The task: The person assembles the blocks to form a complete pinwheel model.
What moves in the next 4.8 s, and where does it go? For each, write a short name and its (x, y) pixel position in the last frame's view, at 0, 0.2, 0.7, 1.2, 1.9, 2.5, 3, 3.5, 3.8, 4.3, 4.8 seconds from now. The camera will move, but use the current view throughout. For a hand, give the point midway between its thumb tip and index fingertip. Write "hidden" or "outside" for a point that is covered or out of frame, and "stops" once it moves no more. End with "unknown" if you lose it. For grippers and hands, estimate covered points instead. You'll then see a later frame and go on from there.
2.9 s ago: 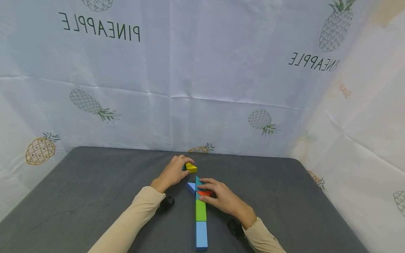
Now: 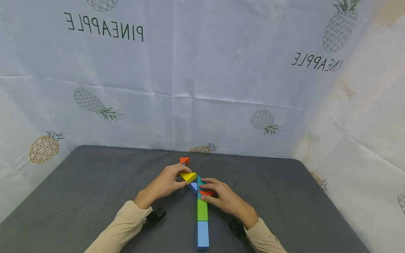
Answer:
yellow triangular block: (189, 177) (187, 179) (184, 182) (180, 182) (178, 187) (181, 189) (183, 190) (186, 190) (187, 189) stops
left hand: (188, 180) (186, 183) (184, 187) (181, 186) (181, 191) (179, 192) (183, 193) (186, 192) (187, 190) stops

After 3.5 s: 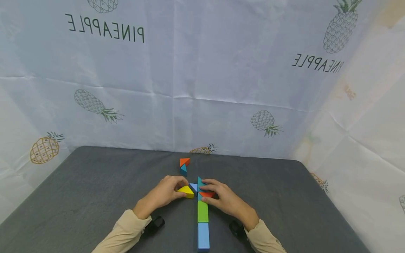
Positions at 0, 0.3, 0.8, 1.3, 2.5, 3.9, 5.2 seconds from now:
left hand: (186, 193) (187, 191) (189, 191) (189, 192) (188, 186) (186, 174) (186, 175)

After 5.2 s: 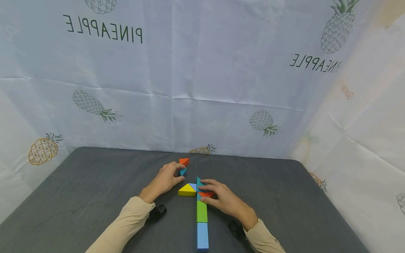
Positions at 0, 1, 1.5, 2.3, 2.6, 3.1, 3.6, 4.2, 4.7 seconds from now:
small teal triangular block: (182, 171) (183, 175) (186, 183) (189, 192) (189, 196) (189, 200) (189, 199) (191, 197) (191, 196)
left hand: (185, 176) (185, 179) (187, 187) (190, 198) (190, 202) (190, 207) (188, 204) (189, 202) (190, 201)

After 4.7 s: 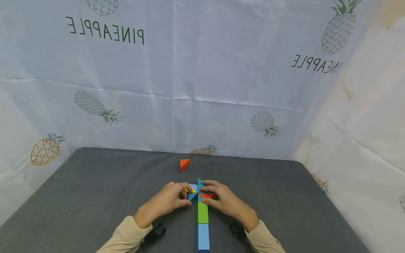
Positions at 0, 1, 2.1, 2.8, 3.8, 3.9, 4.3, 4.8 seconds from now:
left hand: (191, 202) (188, 188) (183, 173) (183, 168) stops

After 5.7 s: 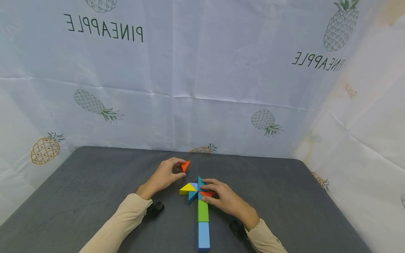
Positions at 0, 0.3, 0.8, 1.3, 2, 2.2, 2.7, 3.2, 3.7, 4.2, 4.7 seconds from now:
orange-red triangular block: (185, 166) (186, 167) (188, 171) (189, 177) (188, 185) (190, 187) (191, 194) (192, 200) (192, 206) stops
left hand: (185, 170) (186, 172) (188, 176) (190, 183) (189, 191) (190, 194) (191, 202) (192, 208) (193, 215) (190, 220) (192, 216)

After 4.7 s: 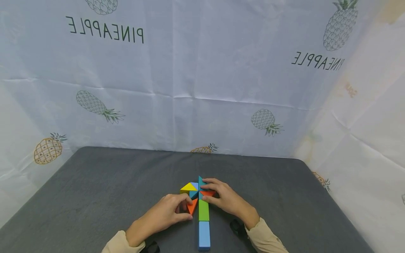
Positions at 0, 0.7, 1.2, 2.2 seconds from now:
left hand: (192, 215) (193, 210) (194, 206) (193, 203)

